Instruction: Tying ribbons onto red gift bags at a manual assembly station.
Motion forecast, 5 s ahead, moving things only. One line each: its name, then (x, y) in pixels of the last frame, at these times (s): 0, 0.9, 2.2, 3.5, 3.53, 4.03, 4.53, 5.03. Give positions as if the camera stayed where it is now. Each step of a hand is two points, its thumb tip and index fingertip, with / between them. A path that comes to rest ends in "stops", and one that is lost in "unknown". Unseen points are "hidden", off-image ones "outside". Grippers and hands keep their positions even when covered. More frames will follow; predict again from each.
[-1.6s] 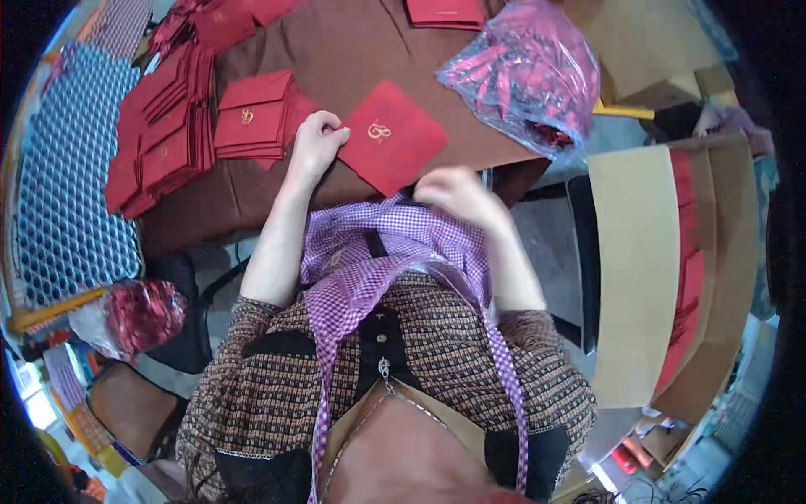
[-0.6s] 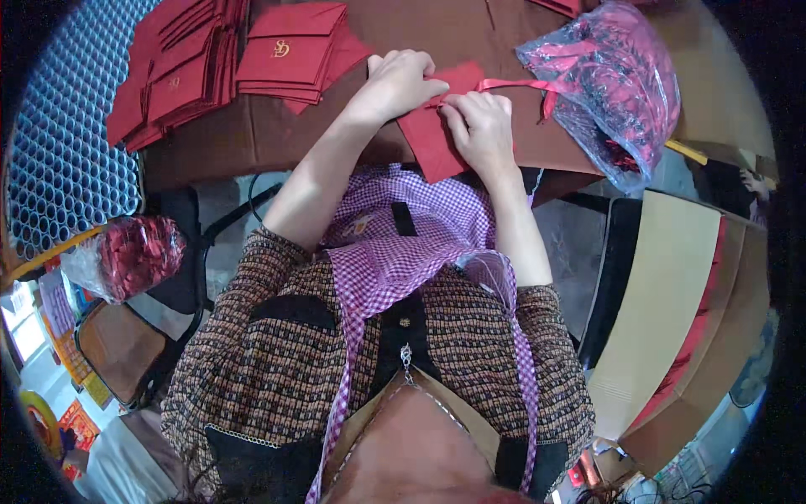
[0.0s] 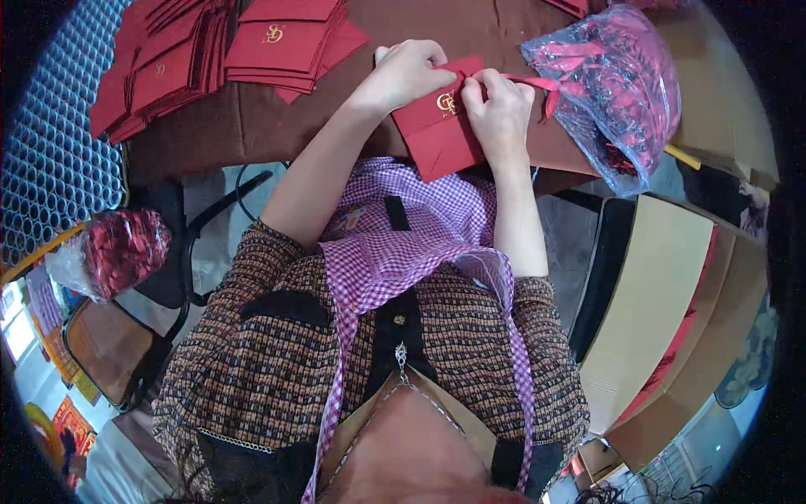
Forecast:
red gift bag with gold logo: (447, 120) (455, 123) (432, 131) (439, 127) (440, 127) (439, 120) (443, 131) (445, 125)
red satin ribbon: (529, 82) (476, 75) (477, 106) (491, 92) (490, 92) (487, 98) (437, 67) (448, 78)
left hand: (451, 79)/(438, 65) (447, 78)/(450, 68) (447, 86)/(447, 80) (398, 93)/(399, 80) (398, 94)/(400, 80) (394, 88)/(400, 77) (398, 105)/(396, 93) (399, 99)/(393, 90)
right hand: (470, 80)/(476, 83) (479, 70)/(483, 62) (487, 59)/(488, 48) (543, 98)/(560, 104) (544, 99)/(560, 104) (563, 98)/(557, 86) (442, 77)/(447, 67) (464, 99)/(454, 91)

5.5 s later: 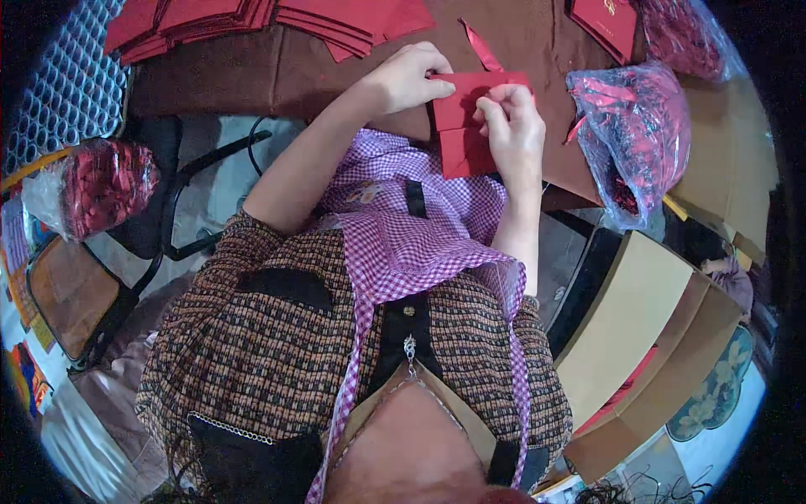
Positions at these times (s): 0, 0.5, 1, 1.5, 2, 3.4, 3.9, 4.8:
red gift bag with gold logo: (476, 125) (467, 125) (463, 128) (467, 124) (473, 127) (466, 131) (469, 122) (525, 98)
red satin ribbon: (494, 73) (505, 80) (506, 81) (510, 81) (480, 103) (467, 93) (465, 84) (522, 41)
red satin ribbon: hidden hidden hidden hidden hidden (579, 121) (563, 127) (590, 128)
left hand: (447, 89)/(442, 78) (448, 90)/(444, 77) (450, 93)/(454, 82) (450, 90)/(454, 77) (457, 103)/(464, 94) (433, 88)/(432, 74) (434, 82)/(427, 72) (473, 50)/(465, 19)
right hand: (484, 101)/(485, 92) (472, 95)/(478, 91) (468, 97)/(475, 98) (473, 96)/(479, 87) (496, 96)/(504, 89) (582, 144)/(579, 123) (567, 131)/(564, 123) (573, 135)/(582, 117)

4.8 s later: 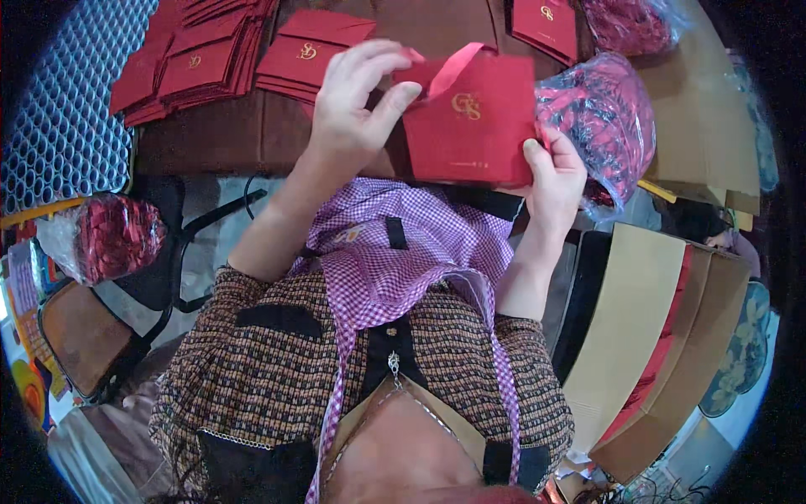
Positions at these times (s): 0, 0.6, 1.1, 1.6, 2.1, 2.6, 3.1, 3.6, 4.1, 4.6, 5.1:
red gift bag with gold logo: (470, 120) (440, 154) (434, 154) (432, 162) (431, 163) (430, 164) (432, 163) (432, 169) (436, 178) (434, 159) (436, 161)
red satin ribbon: (451, 69) (415, 77) (419, 89) (400, 88) (396, 89) (400, 91) (401, 91) (398, 93) (388, 99) (433, 89) (442, 93)
red satin ribbon: (540, 132) (500, 142) (493, 145) (458, 122) (450, 123) (446, 116) (454, 121) (450, 117) (454, 133) (477, 127) (480, 129)
left hand: (412, 88)/(401, 63) (394, 49)/(391, 45) (426, 119)/(420, 115) (432, 123)/(425, 120) (431, 122)/(428, 116) (432, 124)/(433, 112) (432, 123)/(431, 111) (435, 126)/(437, 119) (436, 131)/(442, 126) (398, 88)/(398, 66) (410, 121)/(418, 92)
right hand: (526, 143)/(531, 124) (496, 153)/(491, 139) (487, 145)/(488, 134) (458, 124)/(461, 119) (452, 123)/(458, 123) (448, 122)/(452, 124) (450, 124)/(456, 111) (453, 125)/(456, 111) (454, 136)/(457, 123) (469, 130)/(478, 115) (468, 130)/(478, 115)

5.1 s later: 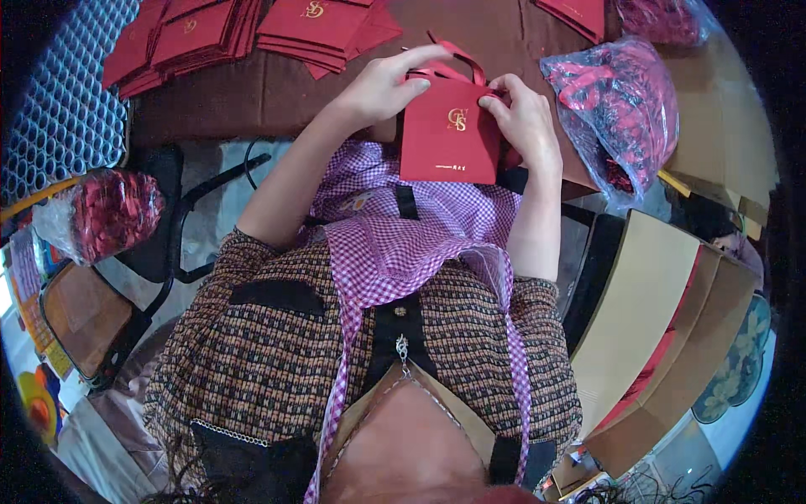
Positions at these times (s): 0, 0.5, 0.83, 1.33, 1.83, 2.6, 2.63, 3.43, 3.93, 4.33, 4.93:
red gift bag with gold logo: (451, 130) (453, 131) (461, 132) (463, 142) (463, 138) (456, 138) (456, 138) (452, 137) (464, 135) stops
red satin ribbon: (461, 58) (449, 59) (447, 60) (445, 60) (451, 63) (451, 62) (451, 62) (448, 58) (456, 57) (457, 80) (453, 71)
red satin ribbon: (500, 100) (528, 109) (533, 96) (497, 73) (499, 87) (495, 85) (495, 85) (491, 82) (467, 103) (458, 93) (457, 92)
left hand: (425, 85)/(435, 56) (419, 95)/(417, 86) (421, 98)/(424, 86) (432, 113)/(434, 98) (439, 108)/(437, 99) (440, 107)/(437, 95) (440, 107)/(437, 95) (432, 104)/(433, 91) (434, 108)/(441, 91) (443, 114)/(452, 105) (445, 109)/(456, 100)
right hand: (487, 99)/(499, 84) (597, 144)/(588, 137) (571, 132)/(570, 113) (463, 90)/(464, 78) (473, 113)/(472, 112) (457, 104)/(463, 113) (457, 104)/(463, 113) (453, 102)/(458, 108) (476, 108)/(478, 86) (480, 110)/(477, 107) (467, 108)/(461, 105)

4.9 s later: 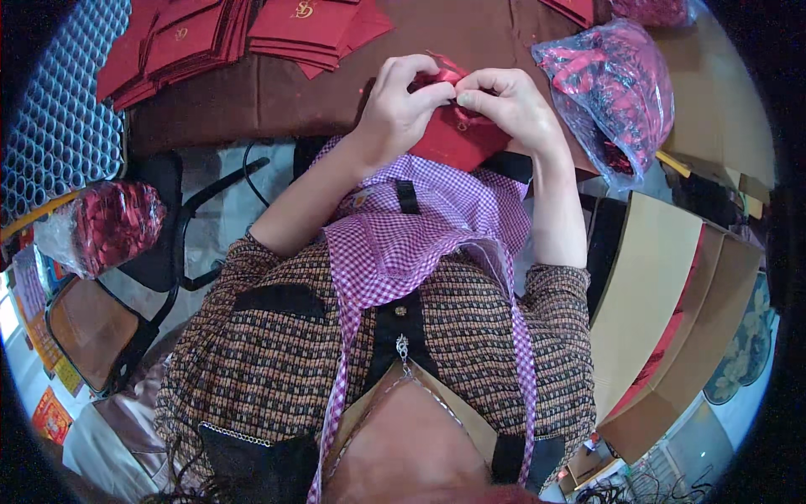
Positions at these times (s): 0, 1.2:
red gift bag with gold logo: (458, 131) (458, 99)
red satin ribbon: (445, 63) (435, 25)
red satin ribbon: (450, 83) (443, 55)
left hand: (439, 101)/(449, 91) (408, 61)/(415, 54)
right hand: (461, 99)/(454, 96) (506, 119)/(507, 90)

